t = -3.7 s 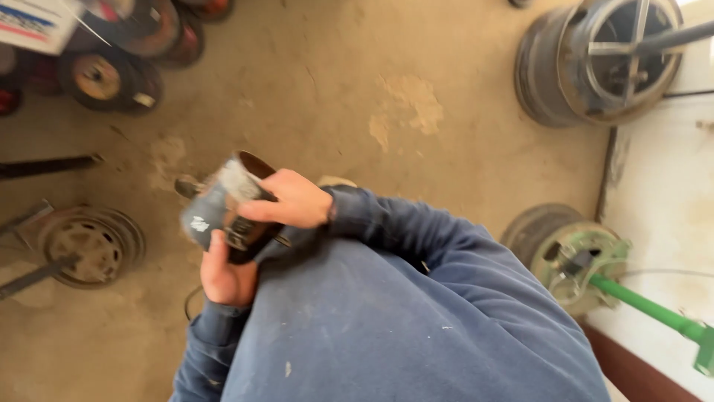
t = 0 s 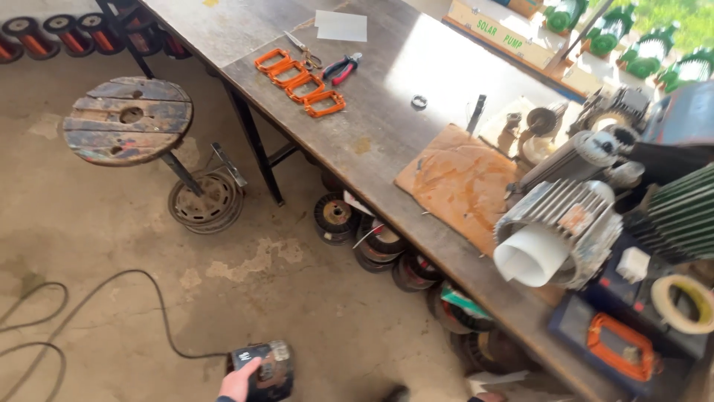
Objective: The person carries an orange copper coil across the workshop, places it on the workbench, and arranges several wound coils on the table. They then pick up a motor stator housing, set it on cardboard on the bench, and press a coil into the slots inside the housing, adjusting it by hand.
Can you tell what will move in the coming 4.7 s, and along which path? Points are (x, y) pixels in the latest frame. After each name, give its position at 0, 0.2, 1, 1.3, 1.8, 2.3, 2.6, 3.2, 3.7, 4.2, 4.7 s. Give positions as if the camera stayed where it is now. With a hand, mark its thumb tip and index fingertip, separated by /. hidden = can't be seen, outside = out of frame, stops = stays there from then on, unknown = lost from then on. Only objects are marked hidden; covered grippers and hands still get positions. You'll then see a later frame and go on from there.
dark metal motor stator housing: (263, 371) (256, 361) (176, 373) (100, 383) (22, 270) (59, 140) (84, 54) outside outside outside (180, 4)
stained brown cardboard piece: hidden outside (321, 299) (275, 292) (219, 183) (214, 46) outside (208, 7) (224, 24) (224, 30) (236, 35)
left hand: (258, 352)/(265, 352) (250, 347)/(258, 350) (154, 367)/(171, 356) (74, 380)/(95, 367) outside/(20, 262) (32, 136)/(51, 137) (62, 47)/(77, 51) outside outside outside (178, 11)/(198, 28)

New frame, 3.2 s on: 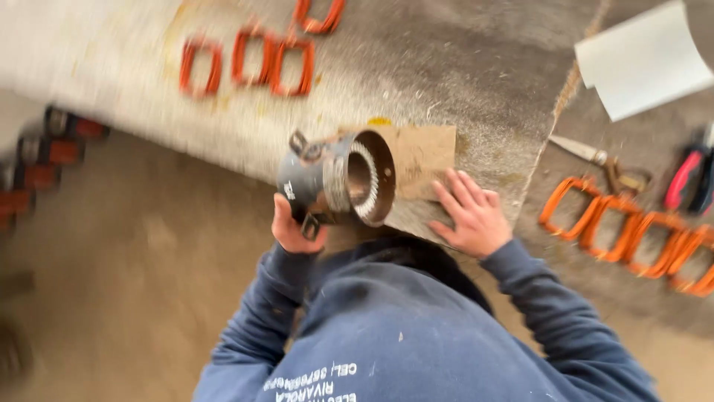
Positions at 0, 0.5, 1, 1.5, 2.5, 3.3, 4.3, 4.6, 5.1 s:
dark metal motor stator housing: (337, 179) (369, 163) (359, 137) (371, 183) (389, 165) (397, 179) (394, 171) (395, 173) (416, 175)
stained brown cardboard piece: (411, 162) (428, 162) (414, 155) (416, 139) (416, 139) (386, 152) (406, 136) (406, 136) (383, 153)
left hand: (278, 196)/(309, 180) (309, 143)/(356, 133) (310, 128)/(348, 119) (328, 157)/(355, 155) (353, 156)/(346, 129) (347, 159)/(344, 136) (350, 152)/(375, 150) (353, 181)/(373, 166) (342, 183)/(367, 143)
right hand: (429, 223)/(435, 182) (422, 224)/(437, 180) (422, 219)/(442, 184) (393, 193)/(402, 152) (433, 152)/(428, 139) (427, 162)/(422, 143) (448, 172)/(450, 156) (451, 168)/(455, 147) (446, 196)/(446, 195)

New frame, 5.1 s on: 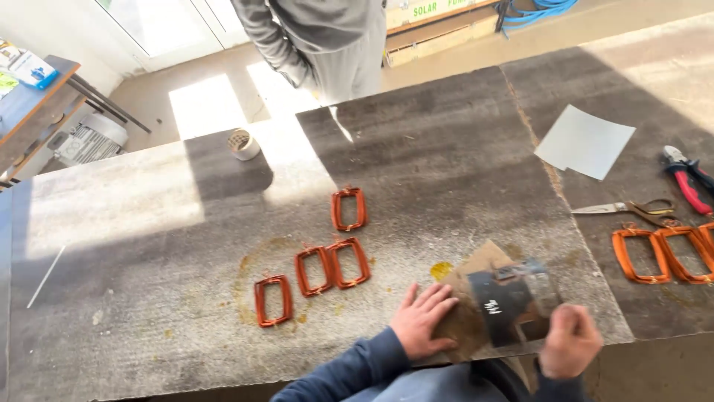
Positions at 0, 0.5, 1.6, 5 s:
dark metal motor stator housing: (513, 304) (502, 318) (473, 321) (467, 279)
stained brown cardboard piece: (471, 299) (453, 288) (458, 279) (458, 279)
left hand: (454, 347)/(454, 298) (424, 329)/(429, 277) (423, 321)/(449, 308) outside
right hand: (559, 308)/(554, 308) (545, 277)/(531, 289) (535, 288)/(512, 287) (504, 269)/(483, 271)

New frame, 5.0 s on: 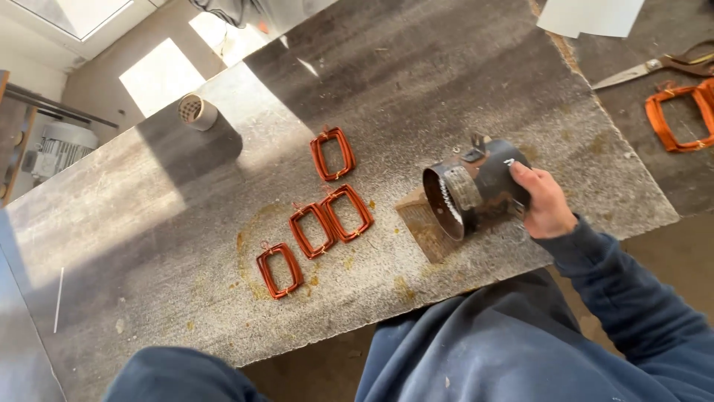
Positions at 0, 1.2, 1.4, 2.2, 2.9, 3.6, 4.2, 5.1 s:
stained brown cardboard piece: (430, 227) (438, 218) (447, 219) (417, 208) stops
dark copper wire coil: (280, 270) (280, 270) (280, 270) (280, 270) (285, 266) (308, 271) (394, 249) (397, 246)
dark copper wire coil: (312, 231) (312, 231) (312, 231) (312, 231) (312, 231) (311, 228) (284, 218) (284, 218)
dark copper wire coil: (347, 213) (347, 213) (347, 213) (347, 213) (347, 213) (342, 202) (312, 198) (312, 198)
left hand: outside/(302, 365) (456, 240)/(426, 195) (457, 239)/(428, 194) (436, 263)/(429, 223) (303, 297)/(288, 277) (326, 296)/(309, 275) (389, 290)/(370, 249) (394, 279)/(387, 263)
right hand: (517, 165)/(494, 174) (530, 168)/(503, 176) (532, 171)/(508, 176) (544, 172)/(525, 172) (697, 200)/(668, 175) (339, 263)/(319, 231) (406, 274)/(392, 260) (411, 280)/(402, 262)

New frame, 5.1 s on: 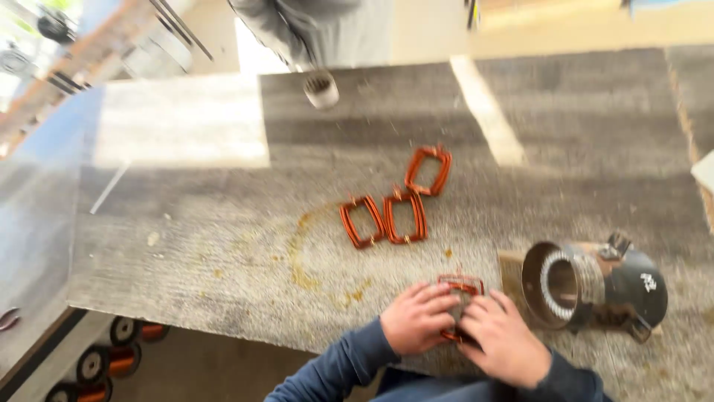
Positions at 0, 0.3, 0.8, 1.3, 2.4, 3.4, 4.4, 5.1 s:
dark copper wire coil: (461, 306) (458, 293) (456, 284) (445, 293) (471, 320) (461, 333) (465, 346) (480, 336)
left hand: (446, 337)/(448, 319) (444, 326)/(450, 316) (446, 324)/(448, 305) (435, 323)/(436, 310) (459, 326)/(462, 306) (454, 303)/(498, 332) (461, 307)/(498, 322) (487, 367)/(517, 317)
right hand: (464, 348)/(461, 325) (459, 331)/(459, 316) (452, 322)/(456, 308) (445, 327)/(449, 309) (468, 325)/(470, 318) (464, 329)/(462, 324) (450, 333)/(452, 322) (470, 345)/(461, 329)

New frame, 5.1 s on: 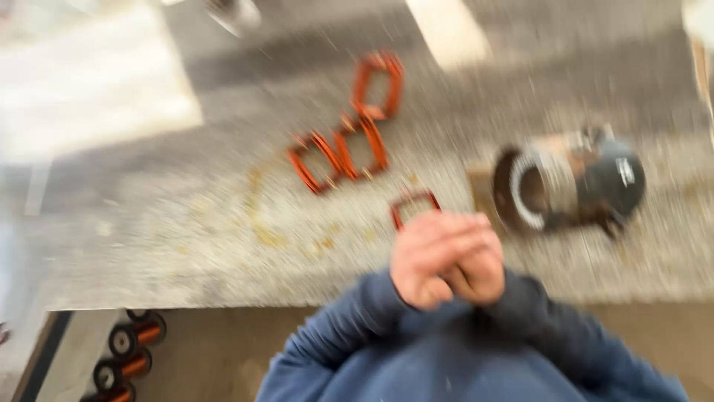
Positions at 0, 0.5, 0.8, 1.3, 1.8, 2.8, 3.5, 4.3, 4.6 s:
dark copper wire coil: (452, 262) (462, 253) (455, 256) (454, 253) (452, 224) (438, 254) (430, 253) (442, 238) (451, 253)
left hand: (452, 302)/(485, 239) (458, 288)/(458, 234) (431, 261)/(436, 253) (451, 272)/(448, 246) (437, 237)/(445, 223) (415, 225)/(431, 230) (413, 229)/(428, 232) (442, 243)/(455, 222) (444, 263)/(448, 254)
right hand: (444, 271)/(433, 257) (463, 243)/(462, 236) (471, 241)/(451, 242) (463, 243)/(455, 241) (469, 241)/(460, 244) (459, 259)/(460, 248) (442, 264)/(451, 251) (455, 270)/(454, 255) (470, 250)/(467, 237)

